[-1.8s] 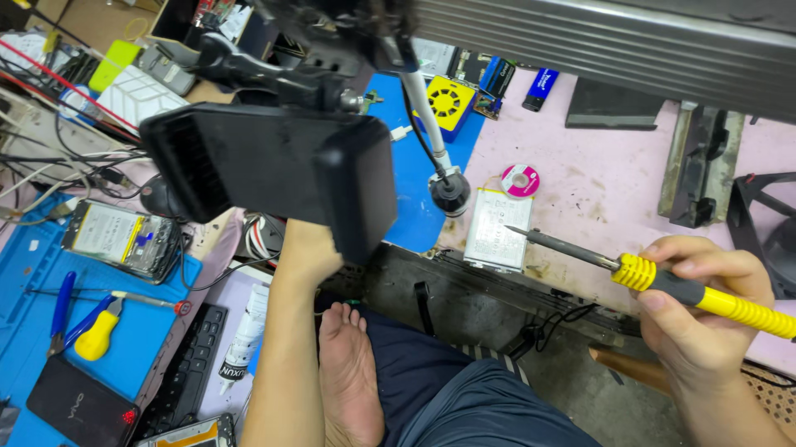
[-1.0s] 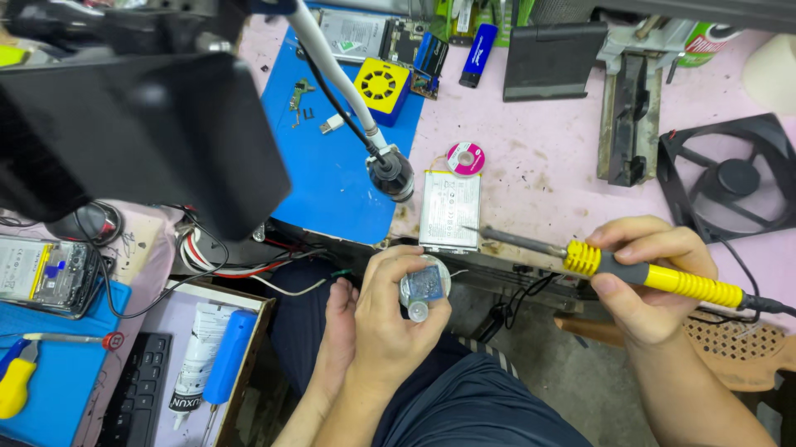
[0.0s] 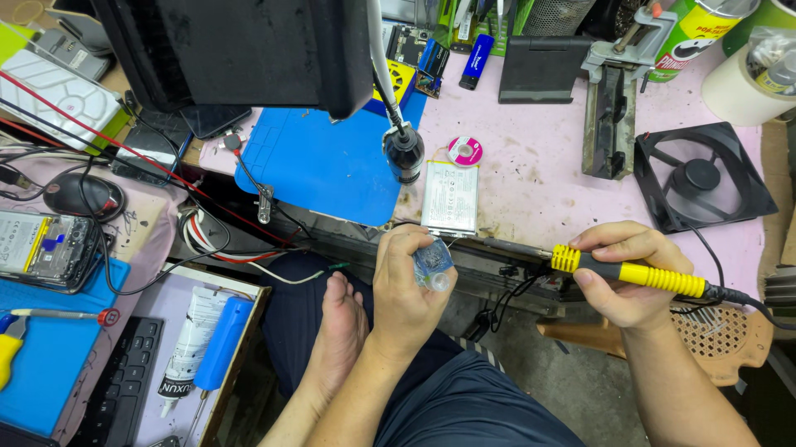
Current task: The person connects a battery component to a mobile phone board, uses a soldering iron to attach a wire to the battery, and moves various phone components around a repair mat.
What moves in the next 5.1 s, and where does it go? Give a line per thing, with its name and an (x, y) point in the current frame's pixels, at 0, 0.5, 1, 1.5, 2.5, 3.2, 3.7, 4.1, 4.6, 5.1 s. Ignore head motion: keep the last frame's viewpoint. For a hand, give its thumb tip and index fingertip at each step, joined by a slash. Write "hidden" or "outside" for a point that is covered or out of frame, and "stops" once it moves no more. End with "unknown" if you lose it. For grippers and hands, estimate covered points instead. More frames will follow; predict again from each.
solder wire spool with clear blue holder: (433, 263) (441, 265) (443, 264) (443, 265) (445, 267) (438, 264) (442, 264) (443, 265) (441, 264) (332, 210)
left hand: (451, 267)/(425, 239) (459, 267)/(437, 241) (459, 269)/(438, 241) (461, 268)/(438, 242) (464, 270)/(441, 242) (459, 268)/(434, 240) (461, 267)/(438, 240) (463, 267)/(439, 240) (461, 267)/(436, 240) (358, 202)/(325, 190)

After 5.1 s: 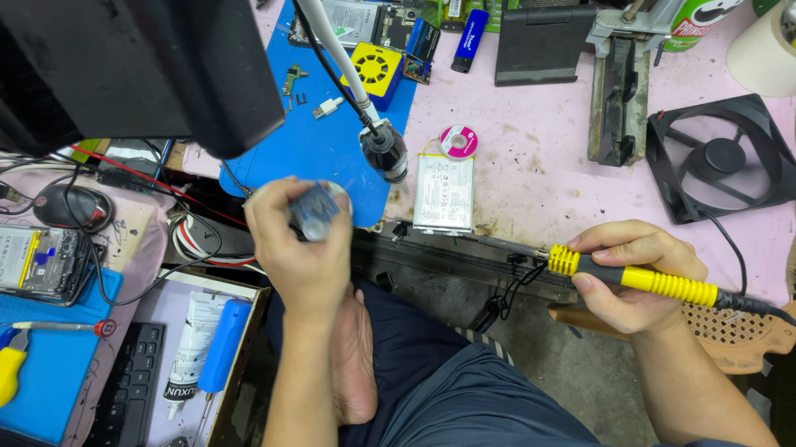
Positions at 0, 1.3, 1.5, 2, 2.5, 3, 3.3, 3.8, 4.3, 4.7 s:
yellow soldering iron: (592, 267) (590, 274) (588, 277) (585, 282) (584, 283) (585, 281) (583, 281) (583, 278) (588, 266) (591, 258)
solder wire spool with clear blue holder: (318, 209) (315, 179) stops
left hand: (346, 199)/(310, 189) (440, 237)/(454, 241) stops
right hand: (576, 272)/(603, 254) (575, 276)/(599, 260) (572, 279)/(594, 264) (570, 288)/(579, 274) (567, 287)/(578, 273) (569, 287)/(579, 272) (569, 286)/(576, 272) (571, 283)/(576, 268) (578, 272)/(576, 250) (582, 256)/(578, 244)

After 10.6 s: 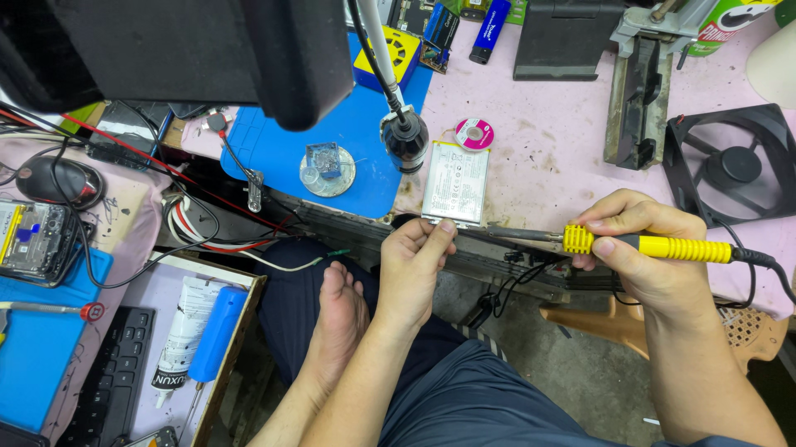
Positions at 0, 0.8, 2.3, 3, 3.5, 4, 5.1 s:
yellow soldering iron: (604, 242) (605, 238) (605, 243) (605, 241) (608, 238) (622, 238) (614, 243)
left hand: (448, 224)/(452, 232) (448, 224)/(454, 232) (449, 226)/(454, 234) (449, 225)/(453, 234) (448, 224)/(453, 232) (448, 226)/(454, 234) (348, 211)/(273, 166)

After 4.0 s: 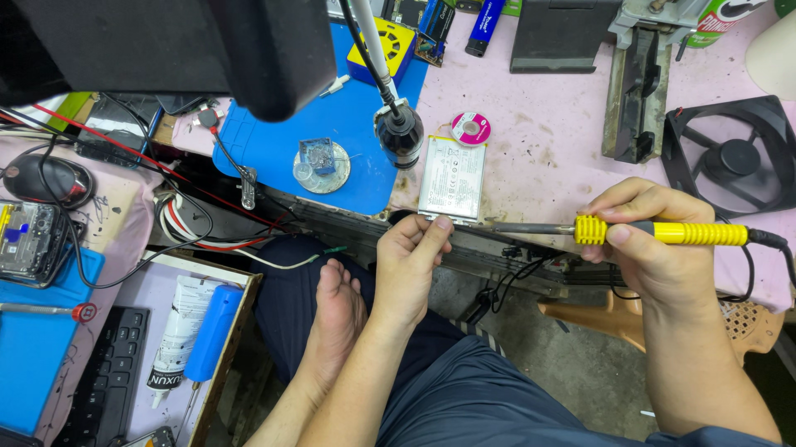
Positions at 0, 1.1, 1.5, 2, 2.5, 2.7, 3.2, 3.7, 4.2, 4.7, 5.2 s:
yellow soldering iron: (618, 231) (610, 236) (609, 244) (606, 251) (602, 249) (603, 246) (603, 249) stops
solder wire spool with clear blue holder: (321, 164) (321, 164) (321, 164) (323, 169) (317, 189) (353, 239) (444, 264) stops
left hand: (443, 222)/(449, 230) (342, 208)/(264, 163) (346, 200)/(265, 150) (346, 191)/(291, 152) (342, 196)/(299, 166) (386, 245)/(336, 221) (464, 270)/(433, 249) (469, 267)/(436, 250) stops
right hand: (607, 231)/(603, 229) (602, 236)/(600, 233) (599, 249)/(599, 241) (598, 258)/(598, 249) (593, 257)/(594, 248) (595, 256)/(595, 247) (594, 257)/(595, 246) (592, 260)/(592, 245) stops

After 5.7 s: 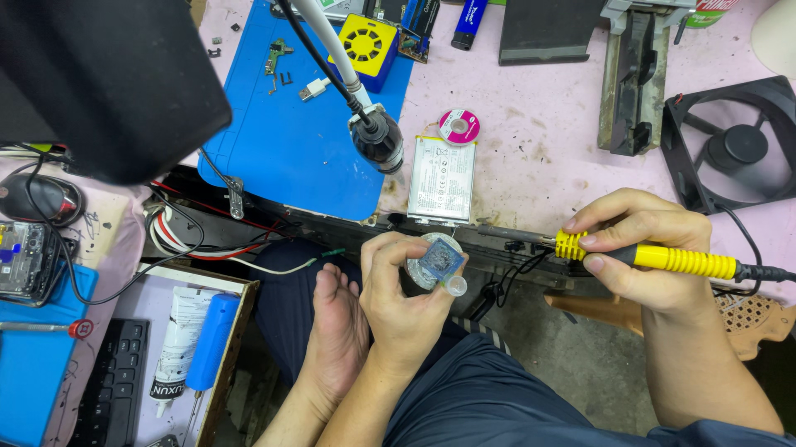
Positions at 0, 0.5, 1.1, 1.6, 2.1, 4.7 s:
yellow soldering iron: (599, 250) (600, 249) (602, 250) (608, 256) (621, 254) hidden
solder wire spool with clear blue holder: (437, 262) (439, 259) (433, 261) (286, 198) (269, 130) (210, 232)
left hand: (462, 262)/(424, 248) (465, 261)/(426, 246) (462, 260)/(420, 249) (326, 199)/(258, 185) (280, 155)/(213, 111) (296, 326)/(279, 305)
right hand: (588, 260)/(592, 247) (588, 260)/(592, 247) (591, 261)/(593, 247) (601, 266)/(597, 255) (613, 257)/(612, 240) (382, 192)/(382, 175)

